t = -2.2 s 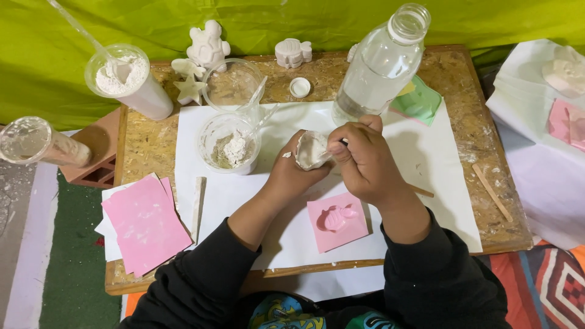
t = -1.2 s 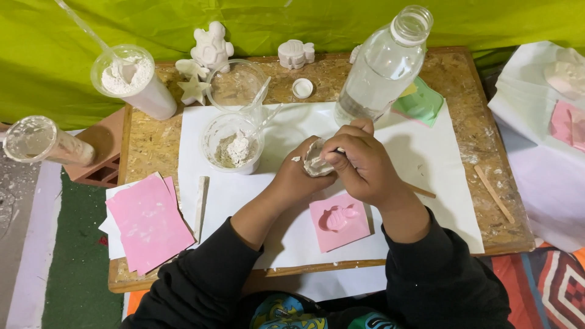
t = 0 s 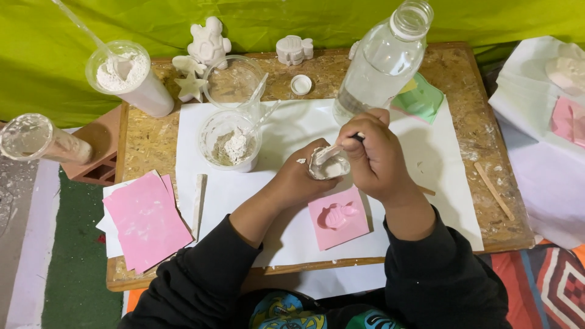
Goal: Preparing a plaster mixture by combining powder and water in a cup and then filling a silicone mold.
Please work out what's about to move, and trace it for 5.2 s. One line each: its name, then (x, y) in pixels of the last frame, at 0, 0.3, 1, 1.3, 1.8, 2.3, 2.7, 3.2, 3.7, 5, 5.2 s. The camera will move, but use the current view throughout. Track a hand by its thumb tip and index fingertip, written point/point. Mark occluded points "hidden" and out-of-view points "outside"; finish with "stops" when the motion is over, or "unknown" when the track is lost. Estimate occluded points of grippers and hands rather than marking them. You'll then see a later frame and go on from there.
small clear mixing cup: (328, 163) (317, 153) (317, 154) (314, 148) (316, 152) (313, 153) (314, 151) (315, 148) (322, 157) (324, 162) (325, 162)
wooden stirring stick with black tip: (336, 149) (344, 143) (325, 149) (331, 147) (325, 147) (320, 152) (326, 150) (329, 148) (330, 149) (327, 153) (329, 148)
left hand: (335, 177)/(332, 158) (327, 163)/(324, 146) (329, 169)/(325, 148) (325, 161)/(321, 138) (328, 164)/(325, 143) (330, 168)/(326, 145) (327, 164)/(325, 141) (326, 163)/(323, 140) (331, 170)/(331, 146) (335, 175)/(335, 154) (337, 174)/(336, 151)
right hand: (347, 138)/(340, 144) (357, 125)/(352, 135) (327, 150)/(328, 151) (337, 139)/(338, 149) (326, 142)/(327, 146) (325, 147)/(324, 154) (331, 140)/(329, 150) (333, 139)/(333, 148) (340, 143)/(337, 147) (334, 151)/(330, 152) (337, 137)/(332, 141)

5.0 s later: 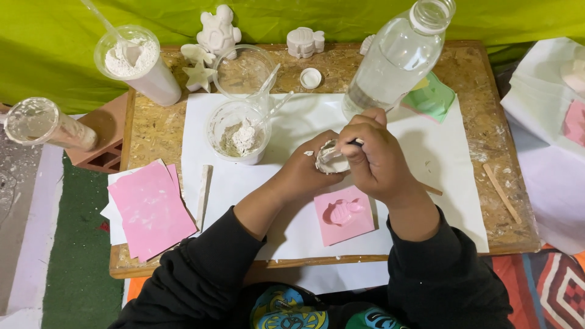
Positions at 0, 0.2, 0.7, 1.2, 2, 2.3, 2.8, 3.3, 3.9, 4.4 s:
small clear mixing cup: (332, 158) (333, 158) (323, 141) (322, 143) (324, 144) (326, 146) (327, 151) stops
wooden stirring stick with black tip: (337, 149) (340, 143) (345, 138) (339, 142) (343, 134) (343, 132) (340, 133) (340, 136) stops
left hand: (342, 172)/(343, 150) (345, 171)/(344, 148) (337, 154)/(333, 131) (341, 157)/(334, 135) (350, 164)/(338, 140) (347, 164)/(331, 142) (339, 175)/(327, 141) (331, 189)/(324, 126) (294, 175)/(291, 128) (264, 146)/(175, 115)
right hand: (346, 147)/(340, 148) (349, 133)/(342, 137) (353, 121)/(352, 134) (342, 134)/(344, 140) (342, 138)/(345, 127) (347, 144)/(345, 117) (350, 146)/(340, 120) (349, 136)/(344, 124) (347, 138)/(342, 128) (347, 133)/(347, 131)

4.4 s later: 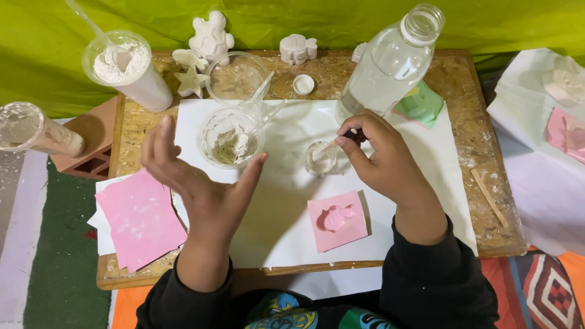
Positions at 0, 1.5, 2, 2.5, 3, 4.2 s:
clear plastic cup with a little plaster powder: (230, 138) (268, 159) (282, 163) (285, 164) (257, 147) (257, 148)
clear plastic spoon: (264, 122) (306, 150) (324, 153) (344, 149) (373, 140) (379, 152)
left hand: (259, 152)/(168, 121) (294, 185)/(261, 133) (310, 188)/(279, 130) (304, 190)/(275, 135) (288, 165)/(241, 117) (345, 133)/(347, 127)
right hand: (342, 138)/(341, 137) (334, 153)/(345, 133) (375, 135)/(351, 145) (411, 126)/(382, 136) (447, 118)/(418, 128) (439, 126)/(414, 139)

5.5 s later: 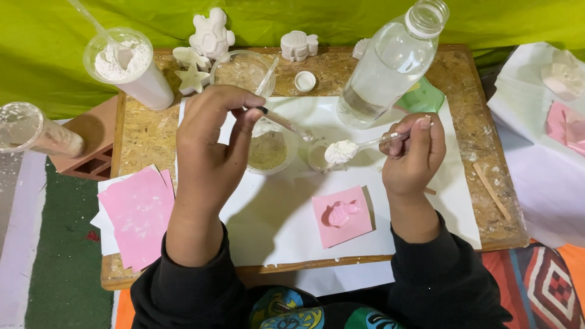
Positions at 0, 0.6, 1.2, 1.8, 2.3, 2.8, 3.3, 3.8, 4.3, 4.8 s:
wooden stirring stick with black tip: (283, 122) (246, 96) (211, 92) (242, 94) (253, 99) (250, 98) (247, 96) stops
clear plastic spoon: (373, 143) (347, 155) (321, 142) (286, 148) (298, 143) (303, 136) (307, 133) (326, 128) (370, 135) (359, 143)
left hand: (257, 108)/(259, 105) (194, 87)/(190, 78) (151, 89)/(147, 76) (197, 94)/(194, 83) (211, 91)/(217, 81) (211, 91)/(215, 82) (206, 95)/(209, 84) (201, 93)/(203, 83) stops
right hand: (424, 120)/(401, 134) (367, 158)/(356, 153) (382, 160)/(355, 152) (307, 146)/(295, 153) (325, 128)/(307, 147) (344, 120)/(323, 136) (356, 115)/(334, 127) (389, 105)/(364, 118) (438, 111)/(412, 126) (399, 116)/(379, 138)

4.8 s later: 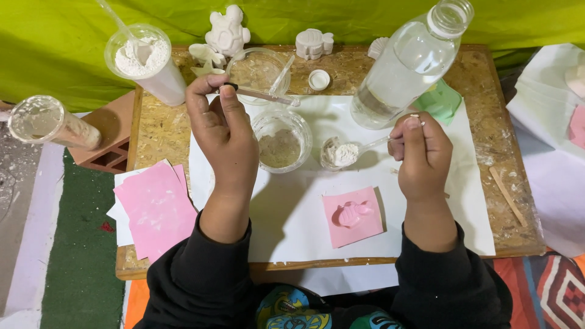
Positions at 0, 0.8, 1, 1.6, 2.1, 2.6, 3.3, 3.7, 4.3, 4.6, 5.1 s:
wooden stirring stick with black tip: (261, 95) (262, 95) (261, 95) (258, 95) (257, 94) (258, 94) (266, 100) (267, 100) (369, 127) (379, 135) (348, 148)
clear plastic spoon: (373, 144) (359, 159) (359, 160) (283, 143) (312, 130) (379, 132) (377, 143) (310, 147) (284, 139) (271, 135) (271, 135)
left hand: (219, 90)/(222, 82) (221, 91)/(224, 81) (220, 89)/(223, 80) (222, 89)/(225, 79) (224, 88)/(225, 79) (222, 89)/(225, 80) (229, 89)/(232, 81) (236, 93)/(239, 87) (326, 167)/(288, 97) (313, 187)/(279, 88) (298, 165)/(290, 86)
right hand: (416, 118)/(394, 139) (383, 155)/(368, 166) (388, 160)/(373, 169) (303, 141)/(290, 153) (367, 105)/(345, 120) (464, 114)/(429, 126) (444, 151)/(406, 154) (329, 147)/(322, 113) (367, 127)/(368, 118) (389, 127)/(384, 125) (343, 147)/(340, 147)

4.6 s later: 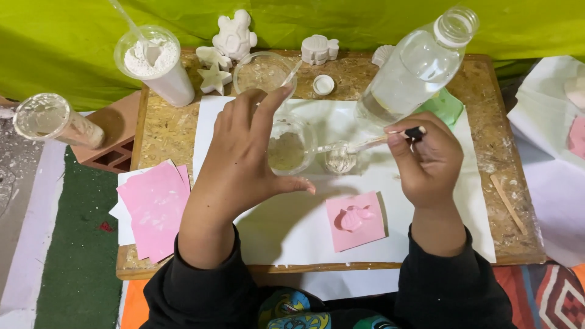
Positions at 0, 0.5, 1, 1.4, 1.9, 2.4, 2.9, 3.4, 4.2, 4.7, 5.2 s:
wooden stirring stick with black tip: (384, 140) (352, 152) (349, 155) (349, 155) (356, 156) (357, 153) (365, 150) (367, 152) (356, 155) (360, 154) (365, 151)
clear plastic cup with a little plaster powder: (291, 146) (292, 145) (255, 143) (242, 138) stops
left hand: (319, 190)/(288, 91) (304, 168)/(299, 90) (271, 167)/(250, 77) (270, 173)/(225, 73) (338, 229)/(311, 194) (348, 190)/(342, 143) (352, 170)/(346, 144) (350, 173)/(356, 148) (347, 174)/(356, 153) (344, 169)/(354, 148) (345, 169)/(354, 149)
right hand: (394, 132)/(389, 130) (348, 151)/(345, 151) (348, 153)/(346, 156) (347, 155)/(344, 156) (353, 152)/(349, 160) (361, 155)/(356, 152) (371, 145)/(367, 148) (373, 145)/(372, 148) (359, 151)/(359, 157) (358, 149)/(361, 154) (363, 145)/(365, 151)

